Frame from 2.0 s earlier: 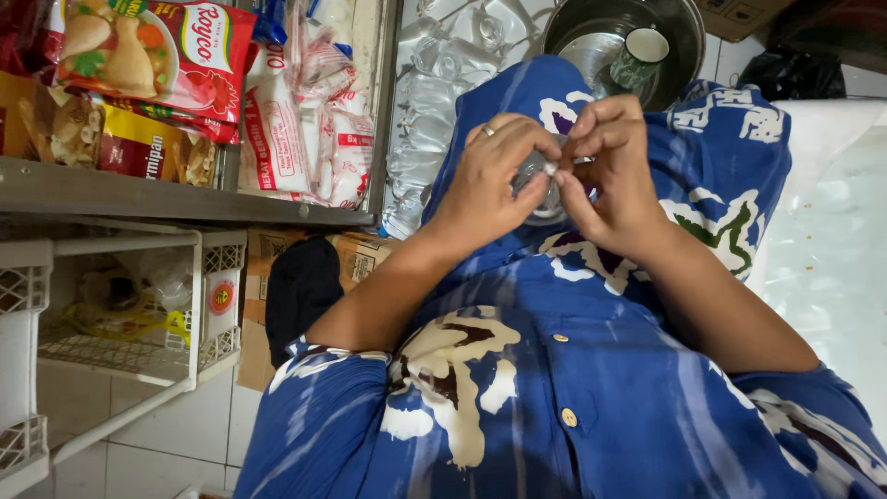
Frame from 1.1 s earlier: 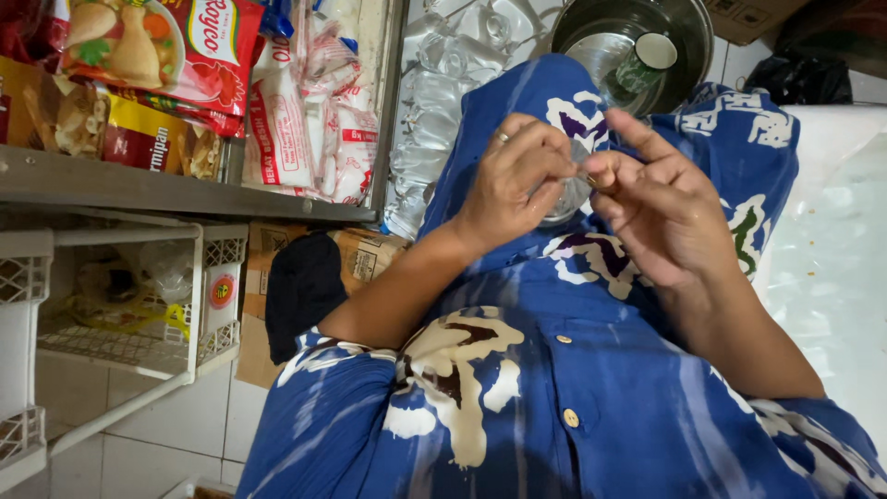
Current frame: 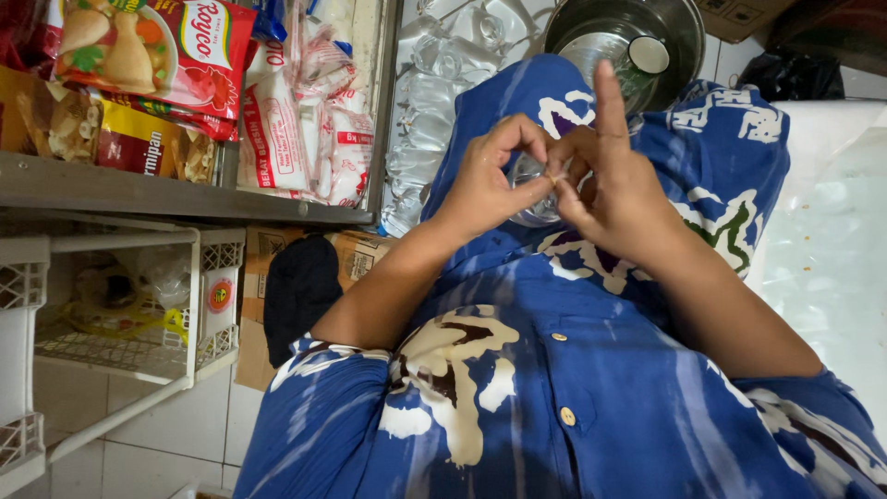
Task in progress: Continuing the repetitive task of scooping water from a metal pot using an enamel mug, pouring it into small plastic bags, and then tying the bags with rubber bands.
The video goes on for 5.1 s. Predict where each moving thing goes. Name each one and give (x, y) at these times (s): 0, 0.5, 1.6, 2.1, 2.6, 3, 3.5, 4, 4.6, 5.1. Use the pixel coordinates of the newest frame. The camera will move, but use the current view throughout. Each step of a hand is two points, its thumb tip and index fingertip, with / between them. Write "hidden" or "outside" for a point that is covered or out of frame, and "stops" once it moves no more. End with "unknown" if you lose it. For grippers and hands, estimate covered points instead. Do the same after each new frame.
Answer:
left hand: (557, 183)/(541, 171) (547, 163)/(568, 143) (562, 194)/(570, 183) (563, 189)/(574, 164) (566, 185)/(560, 188) (560, 191)/(563, 191) (542, 197)/(562, 189) (551, 191)/(537, 163) (569, 230)/(563, 149) (566, 245)/(551, 144)
right hand: (555, 190)/(607, 83) (569, 164)/(595, 120) (586, 172)/(676, 79) (573, 187)/(650, 94) (598, 182)/(595, 118) (619, 180)/(606, 121) (589, 175)/(674, 81) (574, 180)/(674, 82) (570, 178)/(667, 73) (568, 174)/(580, 113)

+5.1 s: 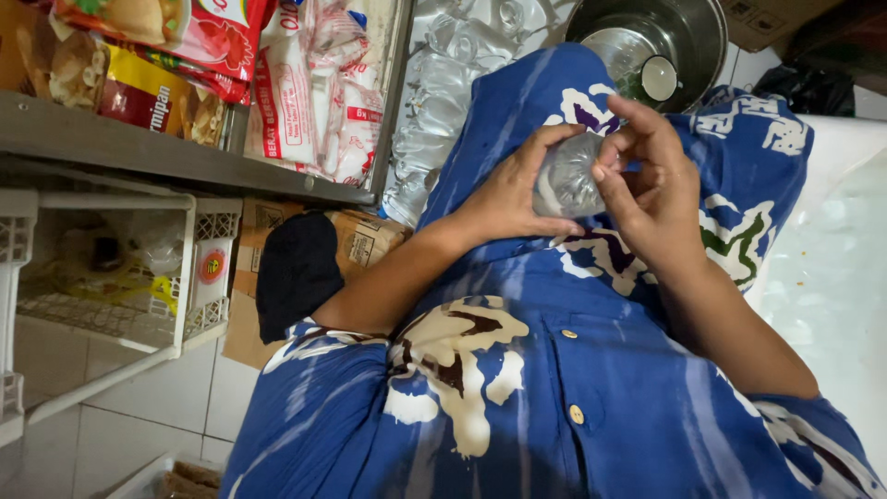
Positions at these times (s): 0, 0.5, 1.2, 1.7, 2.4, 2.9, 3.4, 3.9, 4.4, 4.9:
water-filled tied plastic bag: (572, 177) (572, 180) (565, 158) (457, 88) (433, 131) (451, 49) (464, 14) (471, 18) (486, 19) (486, 19)
left hand: (582, 243)/(577, 139) (580, 248)/(575, 140) (578, 213)/(556, 125) (454, 73)/(432, 54) (434, 90)/(404, 120) (463, 17)/(421, 43) outside/(445, 9) (501, 2)/outside (517, 45)/outside (570, 69)/(571, 13)
right hand: (596, 171)/(617, 109) (588, 171)/(602, 127) (639, 142)/(643, 114) (673, 112)/(680, 101) (585, 162)/(563, 167) (574, 171)/(549, 171) (579, 160)/(556, 163) (581, 146)/(558, 156) (579, 159)/(556, 163) (568, 173)/(549, 161)

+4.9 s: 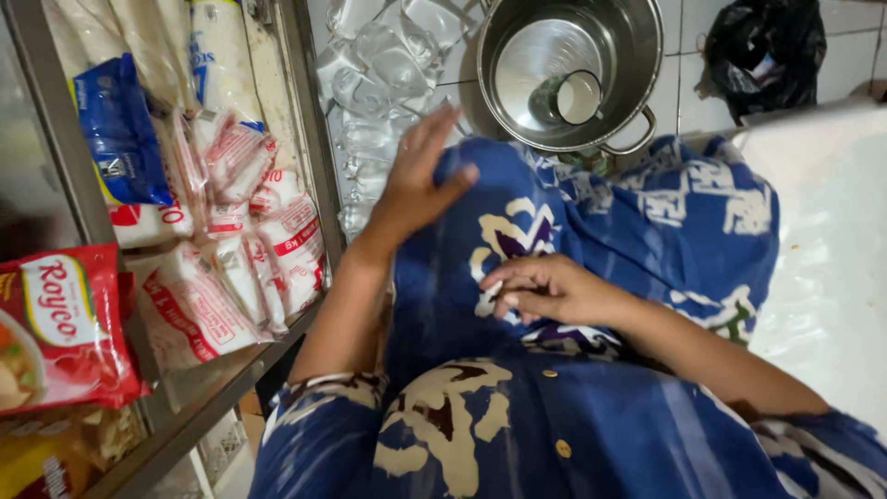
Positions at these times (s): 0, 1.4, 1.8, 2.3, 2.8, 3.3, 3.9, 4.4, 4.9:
clear open plastic bag: hidden hidden hidden hidden hidden (791, 176) (856, 211) (809, 267) (662, 288)
left hand: (481, 180)/(463, 116) (515, 270)/(516, 230) (520, 270)/(522, 227) (522, 269)/(520, 226) (522, 267)/(521, 226) (521, 267)/(520, 226) (545, 262)/(554, 221) (723, 349)/(721, 290) (664, 313)/(644, 300)
right hand: (509, 307)/(486, 295) (764, 235)/(760, 227) (740, 232)/(761, 216) (765, 234)/(759, 213) (757, 207)/(754, 189) (783, 218)/(796, 234) outside (839, 278)/(851, 266) (745, 326)/(817, 298)

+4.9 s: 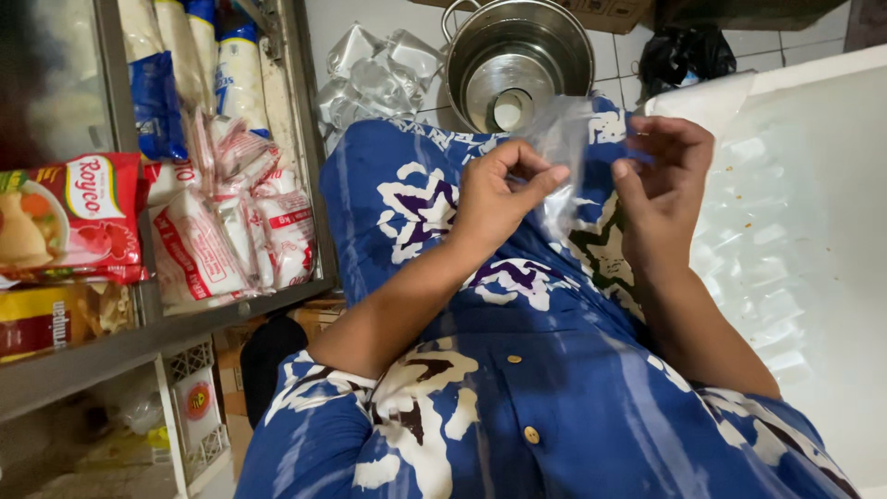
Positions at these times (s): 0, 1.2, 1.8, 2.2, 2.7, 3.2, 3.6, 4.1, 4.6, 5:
clear open plastic bag: (561, 159) (557, 179) (547, 171) (530, 133) (545, 165) (547, 164) (531, 130) (542, 152) (459, 124) (450, 133)
left hand: (566, 179)/(552, 175) (539, 203)/(541, 207) (522, 187)/(549, 172) (546, 202)/(576, 169) (534, 200)/(555, 177) (522, 192)/(535, 173) (550, 203)/(569, 177) (519, 193)/(546, 154) (452, 150)/(442, 110) (444, 163)/(436, 130)
right hand: (619, 166)/(665, 135) (604, 179)/(589, 195) (581, 187)/(553, 187) (570, 182)/(560, 186) (600, 184)/(568, 180) (583, 197)/(546, 199) (564, 190)/(557, 190) (582, 189)/(553, 181) (631, 142)/(627, 132) (585, 144)/(577, 173)

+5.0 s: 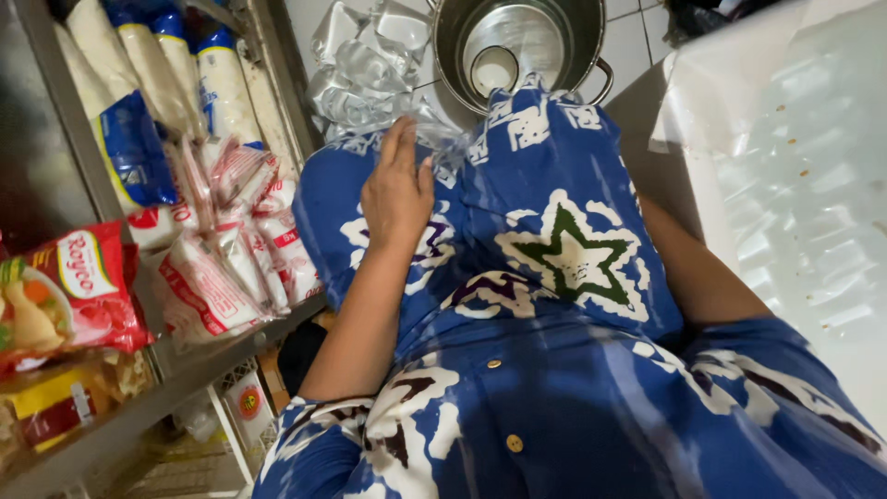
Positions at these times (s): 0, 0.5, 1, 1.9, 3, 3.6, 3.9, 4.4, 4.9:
clear open plastic bag: (432, 139) (439, 127) (441, 137) (417, 117) (412, 116) (425, 91) (448, 10) (493, 9) outside
green and white enamel mug: (493, 72) (493, 72) (493, 72) (495, 65) (494, 55) (510, 32) outside outside outside
left hand: (431, 172)/(417, 138) (437, 161)/(427, 133) (437, 164)/(428, 129) (432, 160)/(418, 118) (426, 159)/(414, 120) (416, 120)/(413, 76) (415, 27)/outside (461, 29)/outside (504, 22)/outside
right hand: (592, 122)/(587, 150) (596, 114)/(587, 131) (535, 92)/(555, 112) (501, 79)/(517, 87) (510, 71)/(518, 69) (521, 35)/(532, 44) outside/(562, 12) outside outside

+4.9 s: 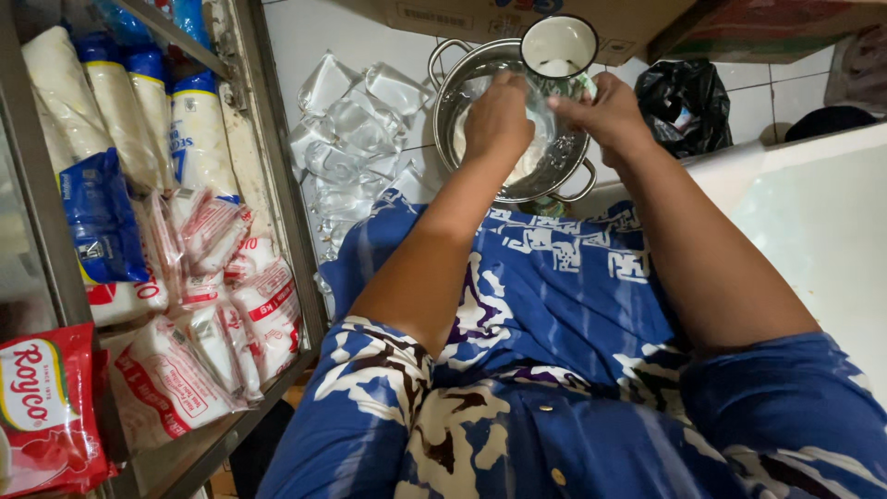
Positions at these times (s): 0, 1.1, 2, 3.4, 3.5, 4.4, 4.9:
clear open plastic bag: (534, 111) (526, 110) (522, 115) stops
green and white enamel mug: (560, 55) (574, 60) (570, 81) (574, 78) stops
left hand: (522, 132)/(528, 102) (496, 127)/(510, 111) (498, 124)/(515, 101) (503, 124)/(526, 89) (506, 124)/(525, 87) (504, 125)/(524, 85) (509, 123)/(532, 86)
right hand: (550, 106)/(601, 102) (601, 84)/(618, 100) (596, 101)/(629, 106) stops

